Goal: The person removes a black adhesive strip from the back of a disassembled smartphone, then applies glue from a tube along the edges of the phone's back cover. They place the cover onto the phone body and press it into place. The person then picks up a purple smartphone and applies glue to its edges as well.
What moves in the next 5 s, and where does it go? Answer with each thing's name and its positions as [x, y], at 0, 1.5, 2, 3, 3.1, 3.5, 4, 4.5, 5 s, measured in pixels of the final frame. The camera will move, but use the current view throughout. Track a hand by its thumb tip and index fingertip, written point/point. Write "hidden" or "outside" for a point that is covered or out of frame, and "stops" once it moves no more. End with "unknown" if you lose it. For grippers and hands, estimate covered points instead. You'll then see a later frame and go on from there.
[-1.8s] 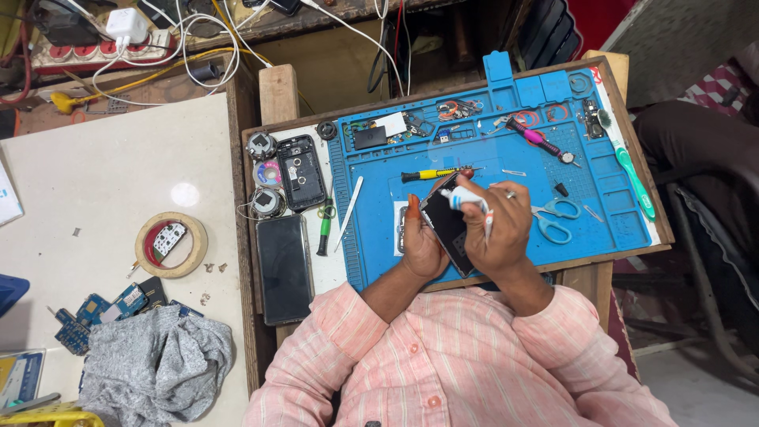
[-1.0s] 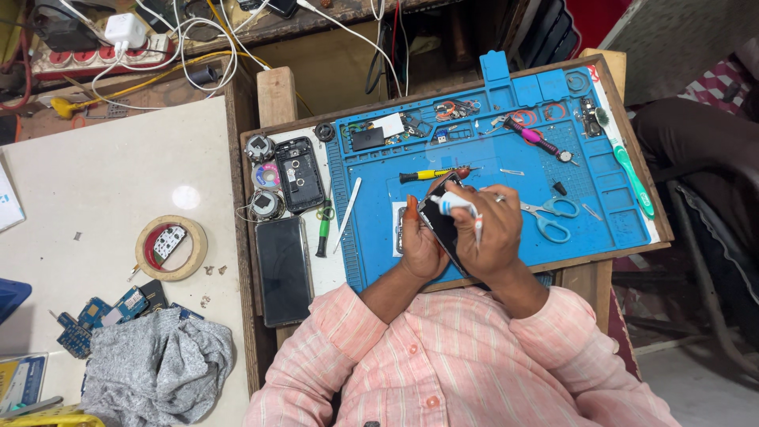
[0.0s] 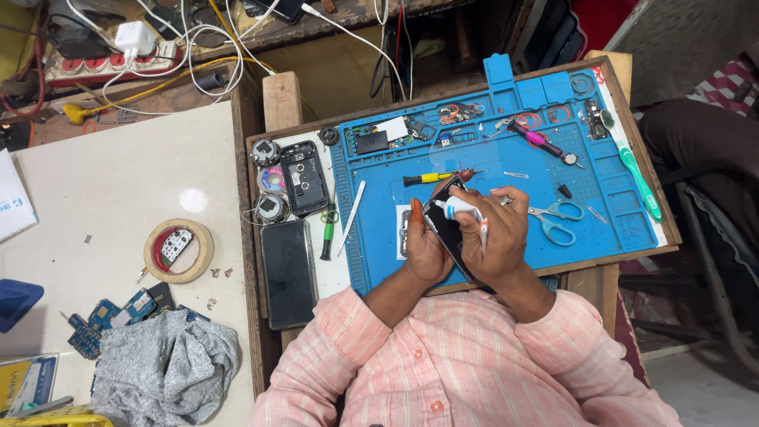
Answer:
black phone back cover: [457, 230] [459, 239] [461, 240] [441, 246] [441, 244] [441, 240] [453, 230] stops
white glue tube: [465, 212] [468, 216] [513, 199] [566, 179] [555, 184] [519, 203] [515, 210] [529, 198] [524, 199]
left hand: [408, 197]/[460, 176] [408, 198]/[471, 183] [422, 202]/[472, 181] [427, 200]/[475, 201] [425, 200]/[476, 203] [425, 195]/[477, 196] [442, 185]/[486, 187] stops
right hand: [455, 213]/[454, 187] [455, 217]/[452, 189] [506, 191]/[489, 178] [567, 167]/[542, 159] [549, 172]/[530, 164] [507, 195]/[499, 175] [497, 208]/[499, 184] [513, 186]/[511, 177] [505, 188]/[506, 179]

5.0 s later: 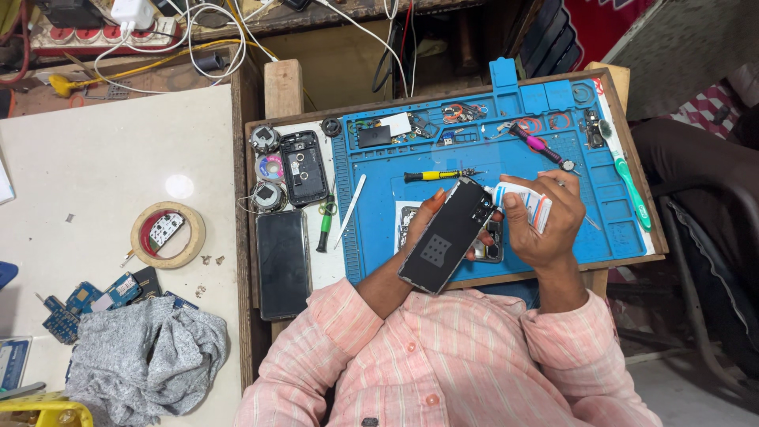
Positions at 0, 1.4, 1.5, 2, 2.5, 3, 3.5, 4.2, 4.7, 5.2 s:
black phone back cover: [448, 236] [450, 233] [451, 232] [467, 214] [472, 214] [469, 214] [469, 217] [466, 221] stops
white glue tube: [522, 203] [550, 196] [531, 210] [453, 271] [452, 267] [450, 266] [458, 250] [460, 245] [461, 243] [471, 233]
left hand: [438, 189]/[485, 193] [437, 186]/[486, 192] [438, 187]/[483, 192] [454, 172]/[500, 179] [460, 170]/[501, 173] [454, 171]/[499, 175] [458, 172]/[503, 180] [454, 181]/[488, 185] stops
right hand: [504, 191]/[505, 182] [532, 182]/[528, 171] [514, 200]/[510, 184] [438, 278]/[434, 252] [436, 271]/[433, 245] [435, 269]/[432, 244] [442, 254]/[440, 229] [444, 245]/[445, 223] [445, 244]/[446, 222] [452, 233]/[452, 212]

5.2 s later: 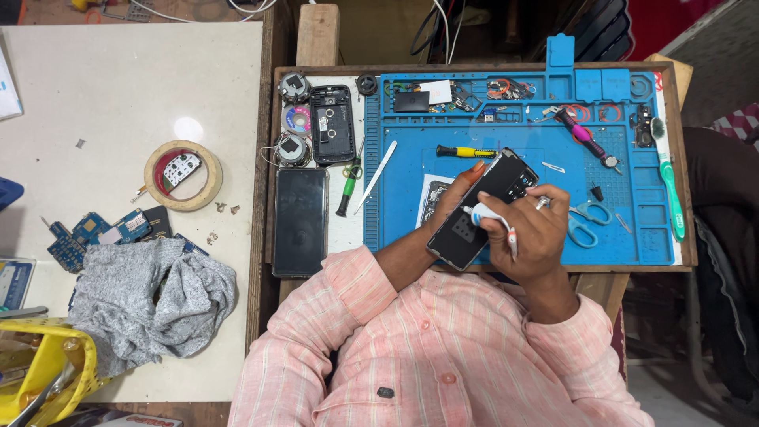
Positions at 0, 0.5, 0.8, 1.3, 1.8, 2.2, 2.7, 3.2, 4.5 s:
black phone back cover: [482, 210] [481, 213] [480, 214] [478, 218] [477, 220] [474, 220] [475, 220] [474, 221] [464, 225]
white glue tube: [495, 219] [499, 217] [500, 215] [506, 211] [508, 212] [506, 213] [516, 206] [514, 208] [524, 199]
left hand: [478, 163]/[515, 176] [479, 166]/[514, 180] [479, 166]/[512, 176] [476, 171]/[509, 186] [477, 175]/[510, 190] [475, 172]/[507, 181] [474, 174]/[506, 185] [473, 176]/[504, 184] [467, 179]/[499, 183]
right hand: [476, 216]/[478, 195] [481, 215]/[484, 192] [484, 213]/[486, 192] [492, 207]/[494, 187] [491, 209]/[494, 187] [492, 210]/[492, 189] [503, 201]/[503, 184] [499, 203]/[502, 184] [510, 192]/[513, 174]

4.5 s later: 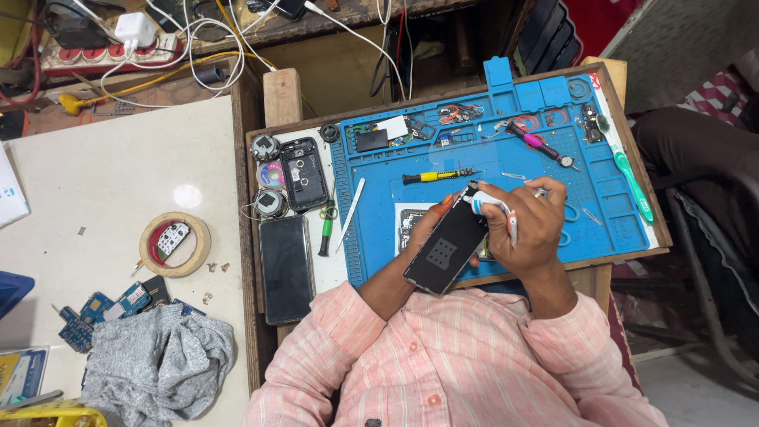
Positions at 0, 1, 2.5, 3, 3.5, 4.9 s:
black phone back cover: [452, 240] [449, 241] [453, 243] [407, 206] [431, 206] [476, 240]
white glue tube: [495, 208] [496, 205] [589, 174] [514, 183] [511, 186] [559, 181]
left hand: [445, 196]/[477, 194] [441, 201]/[474, 193] [436, 194]/[479, 187] [335, 177]/[387, 119] [412, 246]/[403, 141] [414, 200]/[498, 231]
right hand: [479, 204]/[481, 185] [482, 201]/[486, 182] [592, 163]/[566, 150] [504, 182]/[497, 163] [515, 185]/[494, 165] [575, 182]/[547, 170]

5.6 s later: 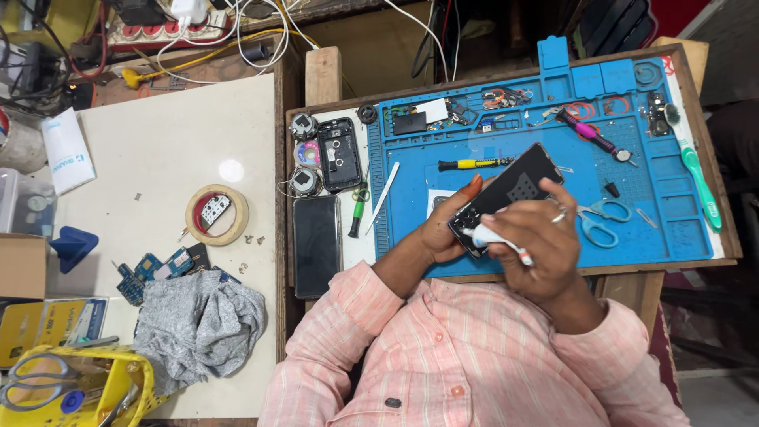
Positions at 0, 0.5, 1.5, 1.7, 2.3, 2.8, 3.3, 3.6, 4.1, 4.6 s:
white glue tube: [497, 241] [489, 235] [485, 236] [490, 231] [487, 233] [489, 230] [496, 223] [493, 226] [506, 217] [517, 208]
right hand: [482, 245]/[486, 222] [475, 237]/[476, 217] [469, 235]/[471, 217] [474, 230]/[477, 213] [472, 231]/[475, 215] [475, 228]/[479, 210] [483, 220]/[486, 203] [481, 224]/[485, 207] [493, 211]/[497, 197] [506, 202]/[511, 189]

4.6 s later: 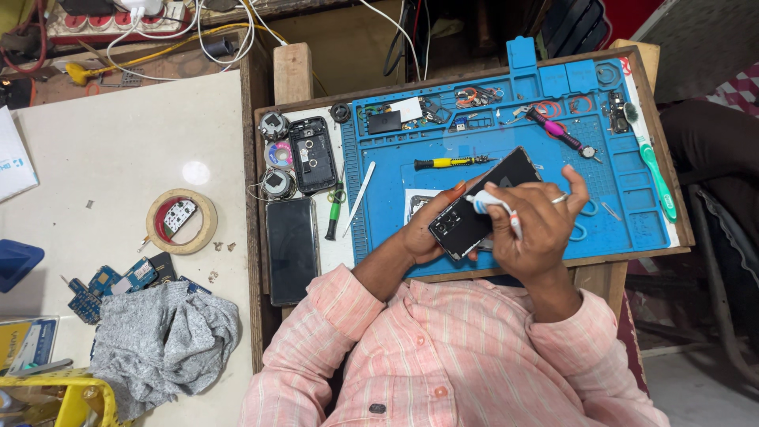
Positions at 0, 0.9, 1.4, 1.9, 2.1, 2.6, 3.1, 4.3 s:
black phone back cover: [484, 204] [481, 206] [478, 209] [472, 210] [471, 209] [471, 211] [468, 211] [465, 215]
white glue tube: [496, 206] [502, 205] [512, 198] [512, 196] [500, 204] [511, 197] [514, 193] [521, 192]
left hand: [457, 181]/[494, 174] [452, 186]/[488, 181] [452, 187]/[495, 182] [448, 187]/[491, 182] [445, 188]/[486, 181] [446, 189]/[491, 185] [445, 188]/[489, 185] [446, 191]/[489, 197]
right hand: [485, 201]/[490, 188] [491, 200]/[493, 186] [503, 191]/[505, 178] [501, 190]/[506, 175] [488, 198]/[492, 184] [503, 189]/[506, 177] [507, 187]/[510, 177] [513, 184]/[514, 173]

